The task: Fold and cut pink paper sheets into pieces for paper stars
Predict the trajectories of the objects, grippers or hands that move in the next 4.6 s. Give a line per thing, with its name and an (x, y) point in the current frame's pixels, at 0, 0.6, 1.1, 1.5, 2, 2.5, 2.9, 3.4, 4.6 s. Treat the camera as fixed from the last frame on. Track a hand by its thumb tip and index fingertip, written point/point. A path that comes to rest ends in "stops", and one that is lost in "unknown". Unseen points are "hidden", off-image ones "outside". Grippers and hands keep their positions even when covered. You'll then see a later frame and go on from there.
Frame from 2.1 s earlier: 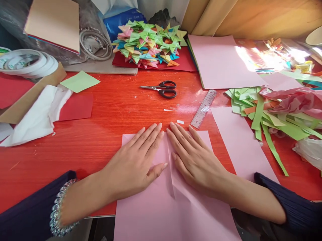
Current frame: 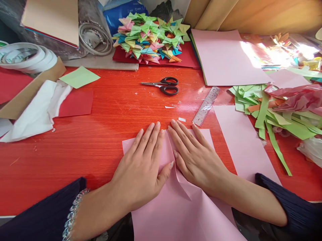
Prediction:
pink paper sheet (half with diagonal crease): hidden (142, 168) (146, 174) (147, 177) (149, 177) (149, 178) (149, 178) (149, 178) (148, 160)
pink paper half sheet: hidden (194, 171) (196, 175) (197, 176) (197, 176) (197, 177) (197, 177) (198, 177) (196, 157)

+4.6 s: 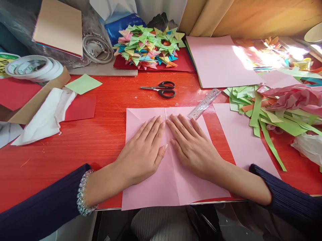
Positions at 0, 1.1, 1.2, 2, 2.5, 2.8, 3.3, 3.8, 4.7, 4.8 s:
pink paper sheet (half with diagonal crease): (148, 159) (149, 160) (149, 160) (147, 134) (147, 136) stops
pink paper half sheet: (194, 155) (193, 156) (193, 156) (189, 135) stops
right hand: (172, 140)/(167, 121) (172, 141)/(169, 121) (172, 140)/(169, 121) (174, 128)/(170, 107) (172, 138)/(172, 117) stops

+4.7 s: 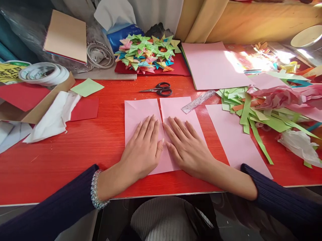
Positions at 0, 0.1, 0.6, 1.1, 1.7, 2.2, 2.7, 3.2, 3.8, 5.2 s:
pink paper sheet (half with diagonal crease): (144, 135) (144, 136) (142, 137) (139, 139) (145, 145) (131, 110) (174, 153) (174, 158) (197, 123) (202, 122)
pink paper half sheet: (184, 132) (184, 132) (186, 133) (188, 133) (185, 141) (181, 163) hidden hidden hidden hidden

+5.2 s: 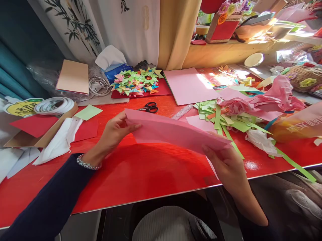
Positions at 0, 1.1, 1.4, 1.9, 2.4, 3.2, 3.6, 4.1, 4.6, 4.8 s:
pink paper sheet (half with diagonal crease): (176, 131) (178, 135) (179, 138) (180, 139) (180, 139) (180, 138) (180, 139) (186, 133) (185, 139) (186, 135)
left hand: (141, 126)/(141, 115) (149, 131)/(144, 133) (149, 129)/(146, 131) (148, 129)/(147, 129) (149, 132)/(149, 126) (146, 128)/(147, 127) (147, 129)/(147, 128) (146, 132)/(144, 133) (145, 137)/(146, 138) (145, 132)/(144, 133)
right hand: (203, 147)/(200, 135) (202, 148)/(197, 143) (200, 151)/(195, 145) (201, 153)/(197, 147) (200, 152)/(197, 147) (203, 152)/(200, 143) (205, 151)/(204, 138) (214, 154)/(211, 148) stops

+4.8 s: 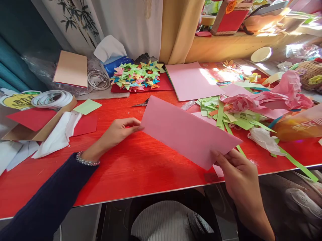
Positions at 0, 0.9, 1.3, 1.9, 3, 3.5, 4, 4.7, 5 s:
pink paper sheet (half with diagonal crease): (187, 132) (177, 171) (174, 163) (174, 163) (173, 160) (243, 169) (225, 168) (202, 167) (213, 154)
narrow pink paper strip: (204, 117) (204, 117) (204, 117) (204, 117) (204, 117) (204, 117) (218, 143) (195, 139) (203, 160)
left hand: (144, 127)/(144, 129) (146, 137)/(143, 141) (154, 133)/(146, 140) (153, 132)/(145, 142) (150, 130)/(144, 140) (164, 128)/(163, 130) (193, 123)/(191, 118) (174, 127)/(168, 127) (176, 127)/(173, 122)
right hand: (213, 152)/(210, 145) (175, 144)/(173, 151) (179, 137)/(178, 146) (181, 137)/(180, 146) (181, 139)/(176, 142) (251, 156)/(247, 152) unknown

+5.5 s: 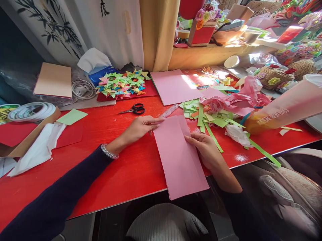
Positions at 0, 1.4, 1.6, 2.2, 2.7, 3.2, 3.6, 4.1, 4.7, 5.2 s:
pink paper sheet (half with diagonal crease): (193, 154) (193, 153) (193, 153) (188, 155) (177, 140) (156, 121) (104, 97) (105, 93) (91, 80) (96, 81)
narrow pink paper strip: (178, 157) (177, 157) (177, 158) (176, 156) (165, 142) (136, 126) (77, 106) (64, 103) (17, 91) (12, 93)
black-handled scissors: (134, 110) (134, 110) (134, 110) (134, 110) (134, 110) (134, 110) (134, 110) (144, 121) (147, 135) (146, 141)
left hand: (161, 126)/(164, 119) (163, 125)/(162, 122) (163, 125)/(162, 122) (162, 124)/(159, 123) (163, 138)/(154, 145) (141, 131)/(133, 137) (99, 112)/(94, 108) (99, 111)/(96, 104) (91, 107)/(83, 98) (92, 109)/(82, 92)
right hand: (185, 136)/(180, 136) (185, 137)/(180, 137) (185, 137)/(181, 137) (183, 138)/(179, 139) (174, 126)/(171, 125) (160, 119)/(159, 123) (151, 108)/(146, 109) (146, 125)/(145, 117) (149, 148)/(141, 139) (141, 154)/(139, 143)

